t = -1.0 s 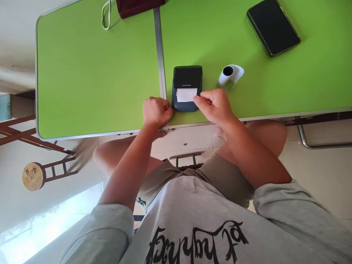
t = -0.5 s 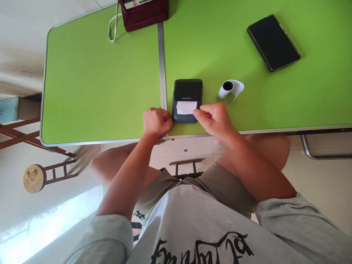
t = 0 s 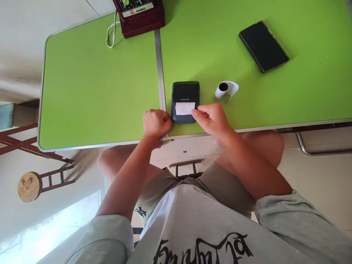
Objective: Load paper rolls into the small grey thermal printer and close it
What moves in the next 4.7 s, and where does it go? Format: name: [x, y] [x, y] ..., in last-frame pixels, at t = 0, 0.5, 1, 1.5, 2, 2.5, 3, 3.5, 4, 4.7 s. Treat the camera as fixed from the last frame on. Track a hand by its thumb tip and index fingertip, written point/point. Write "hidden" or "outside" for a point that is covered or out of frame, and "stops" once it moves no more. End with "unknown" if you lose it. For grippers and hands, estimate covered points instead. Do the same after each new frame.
small grey thermal printer with black lid: [185, 102] [185, 102] [185, 102] [184, 101] [185, 102] [184, 102] [185, 103] [188, 96] stops
white paper roll with narrow core: hidden hidden hidden hidden hidden hidden hidden [185, 98] [188, 85] [262, 83]
left hand: [165, 122]/[161, 123] [166, 122]/[161, 124] [159, 111]/[153, 113] [172, 126]/[173, 98] [182, 128]/[174, 99] stops
right hand: [192, 111]/[210, 119] [191, 110]/[209, 118] [196, 96]/[214, 105] [192, 94]/[207, 107] [192, 98]/[206, 109] [190, 100]/[205, 108] [193, 101]/[205, 99] [191, 93]/[189, 91] [195, 92]/[191, 81] [248, 89]/[259, 82]

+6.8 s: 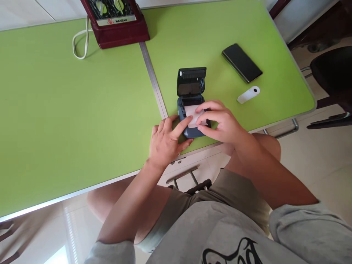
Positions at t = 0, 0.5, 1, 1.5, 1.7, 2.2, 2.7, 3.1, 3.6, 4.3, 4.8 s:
small grey thermal printer with black lid: [193, 105] [195, 109] [194, 115] stops
right hand: [200, 123]/[198, 125] [211, 86]/[210, 71] [195, 109]/[193, 95] [216, 98]/[209, 102] [208, 97]/[206, 103] stops

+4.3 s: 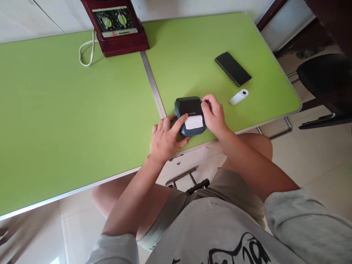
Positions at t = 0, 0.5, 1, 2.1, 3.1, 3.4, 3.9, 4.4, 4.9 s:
left hand: [186, 137]/[184, 116] [186, 137]/[185, 116] [185, 137]/[184, 116] [187, 137]/[174, 114] stops
right hand: [201, 101]/[202, 106] [201, 100]/[202, 106] [201, 101]/[202, 106] [210, 93]/[209, 99] [224, 77]/[238, 51] [230, 77]/[227, 75] [198, 111]/[201, 106] [196, 110]/[197, 96] [200, 106]/[202, 92]

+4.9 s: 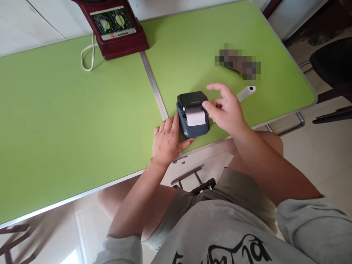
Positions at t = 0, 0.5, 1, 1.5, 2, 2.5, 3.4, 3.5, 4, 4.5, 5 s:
small grey thermal printer with black lid: [194, 114] [194, 110] [193, 108] [193, 107] [192, 108] [193, 108] [193, 107] [193, 108] [193, 106] [192, 106] [194, 115]
white paper roll with narrow core: [246, 93] [246, 93] [246, 93] [246, 93] [246, 93] [248, 93] [203, 103] [195, 101] [192, 112] [195, 116] hidden
white paper roll with wide black core: hidden [194, 113] [239, 97] [227, 106] [218, 102] stops
left hand: [192, 138]/[176, 114] [192, 138]/[177, 114] [192, 139]/[178, 114] [192, 138]/[177, 113] [192, 138]/[177, 114] [192, 138]/[177, 114] [192, 138]/[177, 114] [192, 139]/[177, 114] [191, 139]/[182, 114] [190, 137]/[191, 121] [190, 138]/[190, 117]
right hand: [203, 105]/[204, 90] [194, 112]/[190, 107] [235, 94]/[225, 82] [213, 110]/[223, 111] [214, 112]/[219, 93] [238, 98]/[250, 80] [203, 107]/[201, 99] [195, 107]/[193, 102] [196, 114]/[197, 122] [201, 93]/[196, 67] [201, 107]/[213, 122]

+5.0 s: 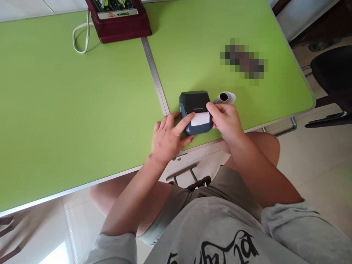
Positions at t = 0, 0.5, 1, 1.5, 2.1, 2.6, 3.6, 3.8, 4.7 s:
small grey thermal printer with black lid: [196, 112] [195, 113] [195, 112] [195, 112] [195, 111] [195, 112] [195, 104] stops
white paper roll with narrow core: hidden hidden hidden hidden hidden hidden [198, 104] [256, 67] hidden
left hand: [190, 135]/[191, 114] [190, 135]/[189, 112] [193, 135]/[178, 109] stops
right hand: [204, 103]/[216, 121] [199, 106]/[212, 118] [211, 107]/[217, 123] [210, 106]/[218, 123] [209, 107]/[215, 121] [202, 111]/[216, 121] [201, 106]/[194, 101] [253, 73]/[244, 59] [219, 101]/[224, 87]

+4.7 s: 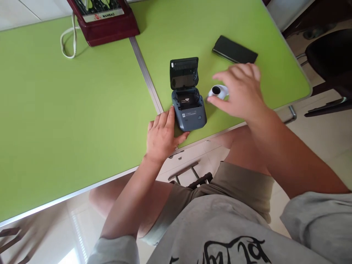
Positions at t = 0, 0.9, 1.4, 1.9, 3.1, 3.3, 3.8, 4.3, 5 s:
small grey thermal printer with black lid: [188, 99] [189, 100] [187, 99] [188, 100] [190, 109] [190, 109] [189, 108] [189, 108] [189, 101]
white paper roll with wide black core: [217, 92] [192, 95] [188, 106] [191, 110] hidden hidden hidden hidden [190, 103]
left hand: [186, 131]/[172, 108] [187, 132]/[173, 108] [186, 132]/[182, 110] [185, 132]/[187, 116] [187, 132]/[176, 105] [187, 132]/[173, 107] [190, 130]/[174, 105] [189, 128]/[172, 106] [116, 118]/[164, 107]
right hand: [212, 95]/[216, 81] [192, 100]/[185, 91] [193, 115]/[190, 117] [201, 81]/[205, 62] [198, 100]/[192, 87] [202, 97]/[193, 87] [199, 102]/[194, 84] [191, 108]/[195, 84] [185, 106]/[185, 99]

